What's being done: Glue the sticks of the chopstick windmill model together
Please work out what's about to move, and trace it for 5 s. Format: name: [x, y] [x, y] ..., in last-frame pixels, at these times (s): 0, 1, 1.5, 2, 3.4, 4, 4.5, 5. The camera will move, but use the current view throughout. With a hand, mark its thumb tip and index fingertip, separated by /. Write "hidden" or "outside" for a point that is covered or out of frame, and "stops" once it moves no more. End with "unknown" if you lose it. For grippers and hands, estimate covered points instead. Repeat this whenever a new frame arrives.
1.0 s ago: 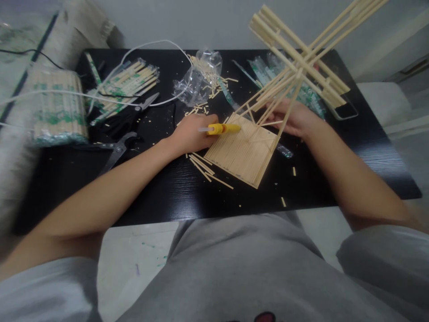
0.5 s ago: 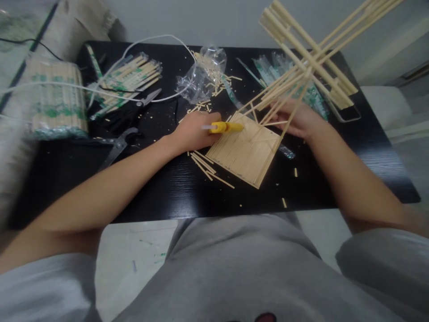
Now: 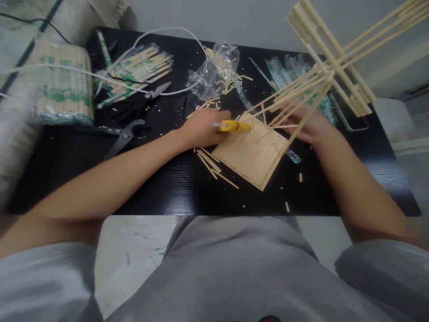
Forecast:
yellow hot glue gun: [232, 126] [232, 126] [233, 126] [233, 126] [223, 130] [220, 128] stops
left hand: [222, 132]/[224, 128] [223, 133]/[224, 129] [223, 133]/[225, 129] [223, 133]/[224, 128] [217, 132]/[215, 131] stops
right hand: [272, 107]/[277, 106] [271, 107]/[279, 106] [270, 106]/[279, 106] [273, 108]/[279, 106] [267, 108]/[268, 110] [274, 101]/[273, 110] stops

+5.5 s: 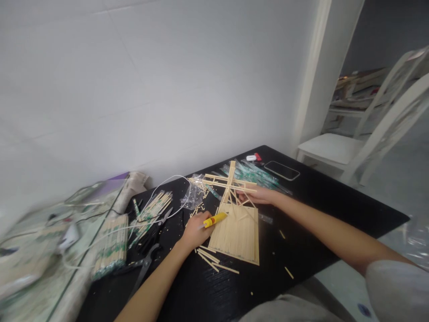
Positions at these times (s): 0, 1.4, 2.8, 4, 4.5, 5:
yellow hot glue gun: [214, 220] [211, 220] [217, 219] [219, 218] stops
right hand: [231, 191]/[237, 194] [231, 191]/[236, 193] [236, 192]/[237, 192] [237, 192]/[239, 192] [241, 191]/[239, 193] [242, 191]/[241, 192]

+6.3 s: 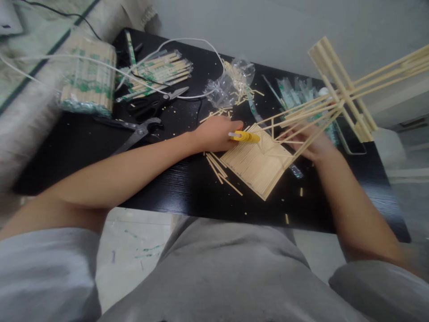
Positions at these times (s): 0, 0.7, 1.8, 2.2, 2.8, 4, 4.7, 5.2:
yellow hot glue gun: [244, 137] [245, 136] [244, 138] [235, 139] [231, 135] stops
left hand: [234, 140]/[235, 135] [234, 140]/[235, 135] [232, 140]/[233, 137] [228, 139]/[227, 138] [225, 137]/[222, 137] [220, 135]/[219, 135] stops

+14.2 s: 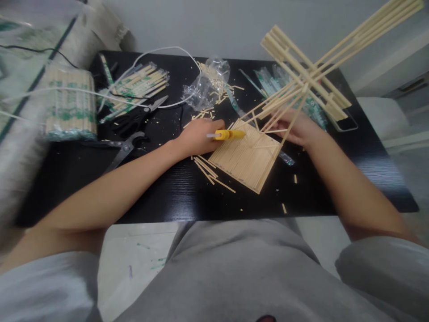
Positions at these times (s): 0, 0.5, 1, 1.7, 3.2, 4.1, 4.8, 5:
yellow hot glue gun: [227, 134] [227, 135] [227, 134] [228, 134] [226, 135] [219, 136] stops
left hand: [217, 138]/[219, 135] [217, 139]/[219, 135] [218, 138]/[219, 135] [218, 138]/[220, 135] [218, 139]/[218, 136] [214, 139]/[211, 138] stops

